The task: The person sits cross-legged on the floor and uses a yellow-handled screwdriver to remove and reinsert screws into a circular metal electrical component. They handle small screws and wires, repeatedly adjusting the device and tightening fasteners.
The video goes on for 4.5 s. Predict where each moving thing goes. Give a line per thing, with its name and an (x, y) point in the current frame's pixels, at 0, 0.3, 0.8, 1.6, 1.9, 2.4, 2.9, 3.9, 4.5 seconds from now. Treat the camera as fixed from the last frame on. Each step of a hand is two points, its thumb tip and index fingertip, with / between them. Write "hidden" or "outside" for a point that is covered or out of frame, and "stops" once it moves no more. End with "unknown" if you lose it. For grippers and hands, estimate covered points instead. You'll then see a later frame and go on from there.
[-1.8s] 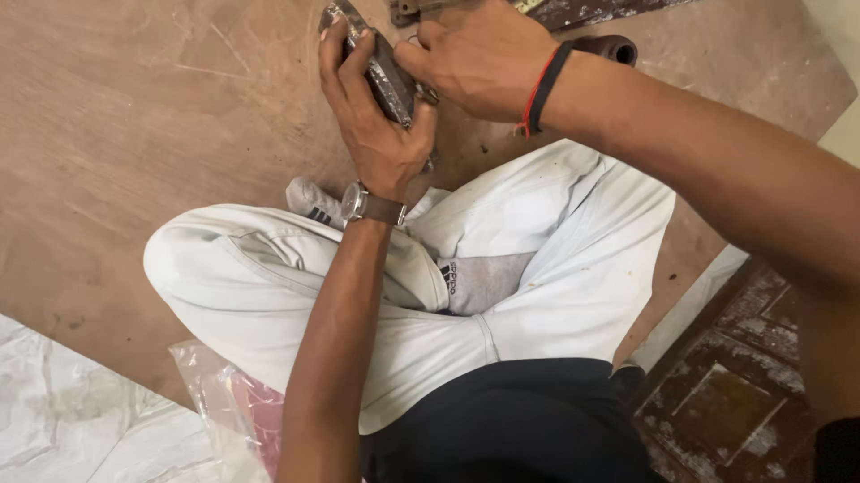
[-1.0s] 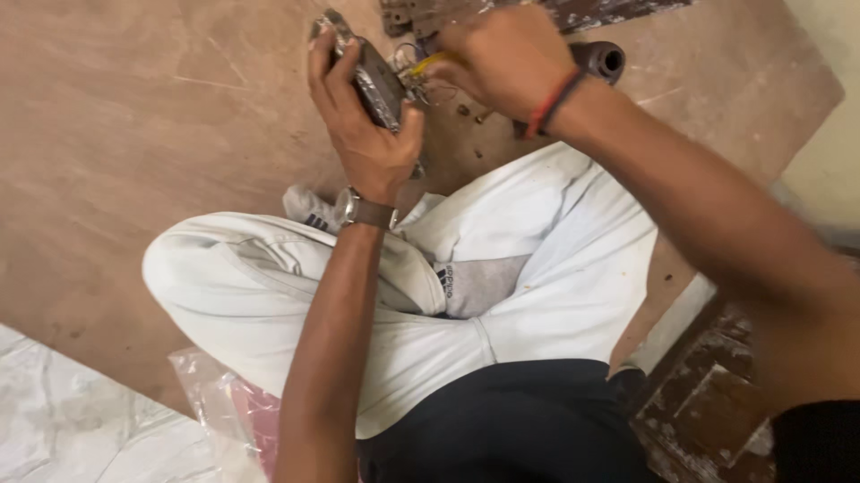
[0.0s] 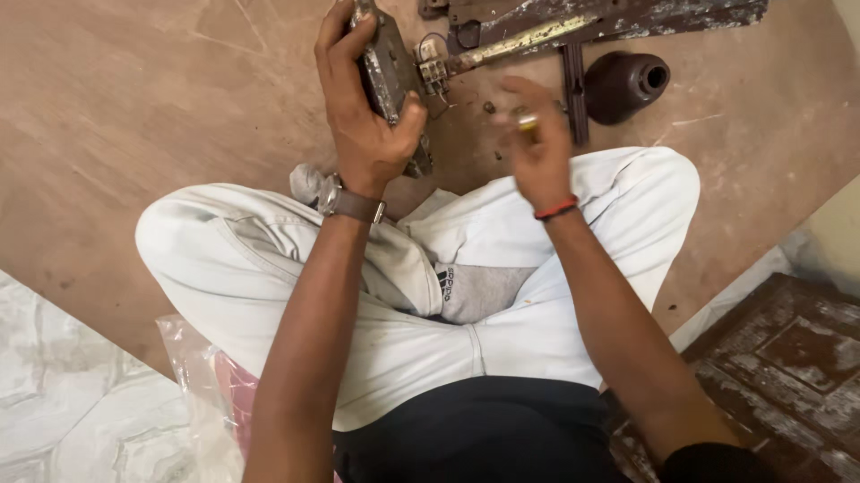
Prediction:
yellow-handled screwdriver: (527, 125) (492, 96) (483, 61) (495, 42) (492, 55) (477, 66) (476, 68) (470, 64) (465, 64)
left hand: (406, 98)/(369, 31) (414, 101)/(374, 31) (414, 102)/(379, 44) (425, 97)/(386, 36) (425, 97)/(382, 33) (426, 97)/(384, 32) (426, 98)/(383, 37) (428, 94)/(384, 33) (426, 93)/(390, 21)
right hand: (509, 116)/(506, 95) (480, 85)/(464, 58) (496, 66)/(465, 48) (510, 37)/(521, 36) (500, 57)/(508, 41) (488, 71)/(488, 43) (487, 70)/(486, 42) (476, 73)/(477, 28) (483, 74)/(477, 42)

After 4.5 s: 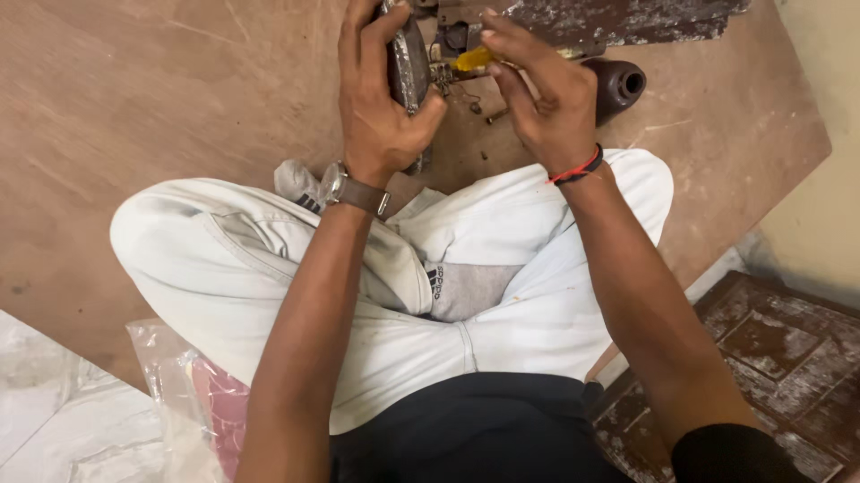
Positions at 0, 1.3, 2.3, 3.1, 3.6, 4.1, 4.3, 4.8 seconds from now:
right hand: (491, 69)/(489, 37) (496, 61)/(500, 12) (511, 64)/(515, 35) (496, 89)/(500, 55) (486, 73)/(488, 27) (500, 71)/(505, 21) (494, 73)/(498, 29) (495, 80)/(504, 28)

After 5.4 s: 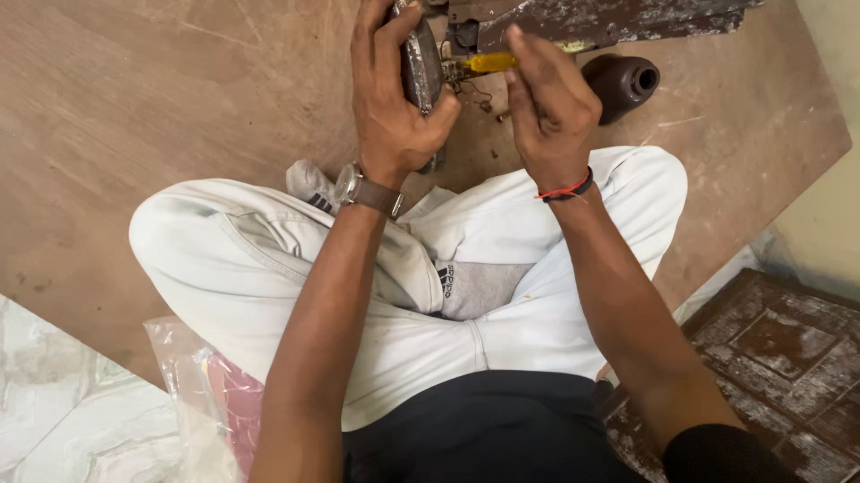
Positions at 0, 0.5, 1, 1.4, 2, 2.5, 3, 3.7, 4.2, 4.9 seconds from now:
yellow-handled screwdriver: (492, 62) (496, 65) (492, 65) (499, 62) (486, 74) (487, 67) (493, 66) (498, 60) (505, 52) (514, 42)
right hand: (509, 75)/(509, 30) (517, 79)/(524, 42) (515, 84)/(516, 58) (518, 74)/(533, 41) (503, 89)/(512, 63) (505, 83)/(501, 55) (514, 82)/(513, 49) (526, 71)/(529, 35) (500, 116)/(500, 92) (498, 60)/(478, 45)

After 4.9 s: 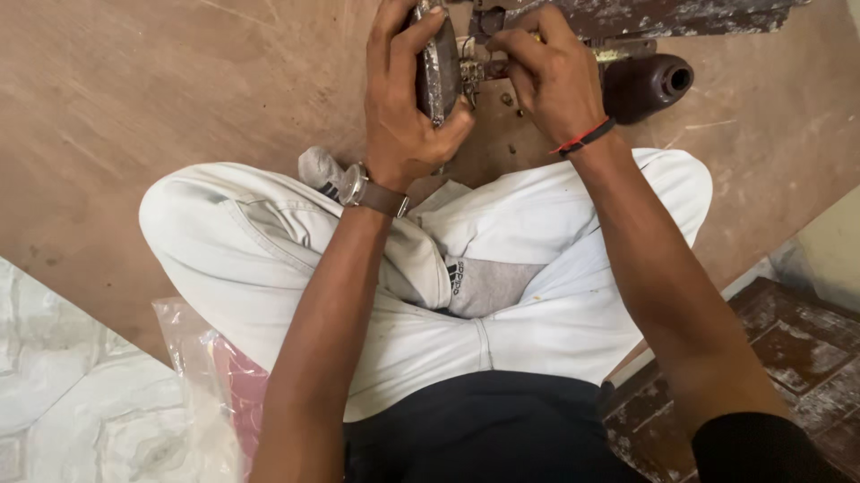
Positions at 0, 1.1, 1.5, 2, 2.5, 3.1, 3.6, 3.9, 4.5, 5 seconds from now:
right hand: (516, 55)/(496, 39) (516, 61)/(492, 43) (514, 61)/(492, 44) (510, 51)/(493, 35) (498, 41)/(496, 44) (491, 37)/(492, 38) (498, 44)/(492, 39) (497, 39)/(500, 37) (498, 42)/(499, 37) (487, 43)/(495, 45)

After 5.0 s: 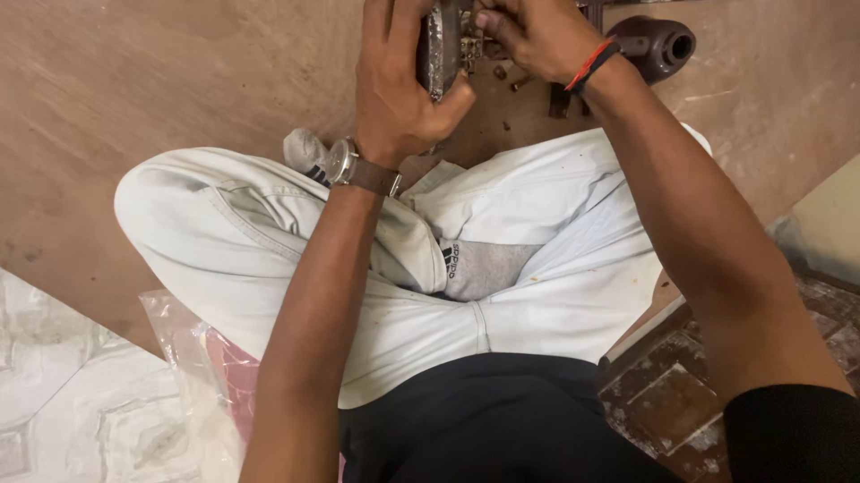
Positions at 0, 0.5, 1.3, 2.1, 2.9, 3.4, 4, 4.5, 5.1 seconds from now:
round metal ceiling fan motor with rod: (441, 47) (437, 48) (434, 50) (434, 46) (436, 51) (427, 47) (439, 48) (407, 42) (432, 47)
yellow-handled screwdriver: hidden hidden (520, 17) (537, 32) (551, 40) (561, 45) (551, 38) (529, 96) (569, 145)
left hand: (462, 75)/outside (454, 75)/outside (455, 74)/outside (455, 74)/outside (451, 76)/outside (447, 70)/outside (454, 84)/outside (403, 17)/outside (408, 54)/outside
right hand: (476, 19)/(485, 21) (475, 22)/(490, 27) (486, 18)/(484, 15) (500, 31)/(500, 13) (479, 23)/(479, 22) outside (511, 28)/(512, 20) (498, 99)/(498, 90) (537, 67)/(534, 39)

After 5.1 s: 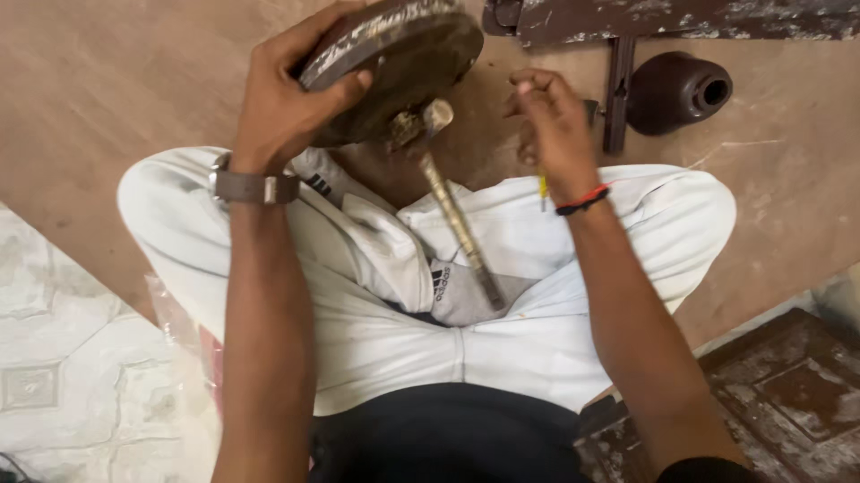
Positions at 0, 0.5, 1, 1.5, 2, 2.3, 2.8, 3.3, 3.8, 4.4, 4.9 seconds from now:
round metal ceiling fan motor with rod: (394, 72) (401, 79) (416, 66) (413, 70) (395, 55) (374, 53) (366, 58) (365, 55) (357, 51) (360, 49) (364, 47)
yellow-handled screwdriver: (543, 181) (498, 93) (529, 87) (527, 86) (525, 2) (511, 150) (584, 141) (520, 103) (471, 26) (460, 24) (456, 25)
left hand: (365, 78)/(352, 13) (349, 48)/(344, 25) outside/(346, 33) outside/(346, 39) (367, 51)/outside (345, 42)/(305, 6) (346, 29)/outside (365, 8)/outside (358, 2)/outside (367, 5)/outside (377, 14)/outside
right hand: (515, 99)/(518, 70) (447, 108)/(475, 34) (466, 101)/(497, 17) (469, 95)/(498, 19) (489, 30)/outside (493, 121)/(486, 83) (631, 71)/(608, 73) (552, 73)/(565, 37) outside/(513, 28) (462, 1)/(492, 1) (455, 2)/outside

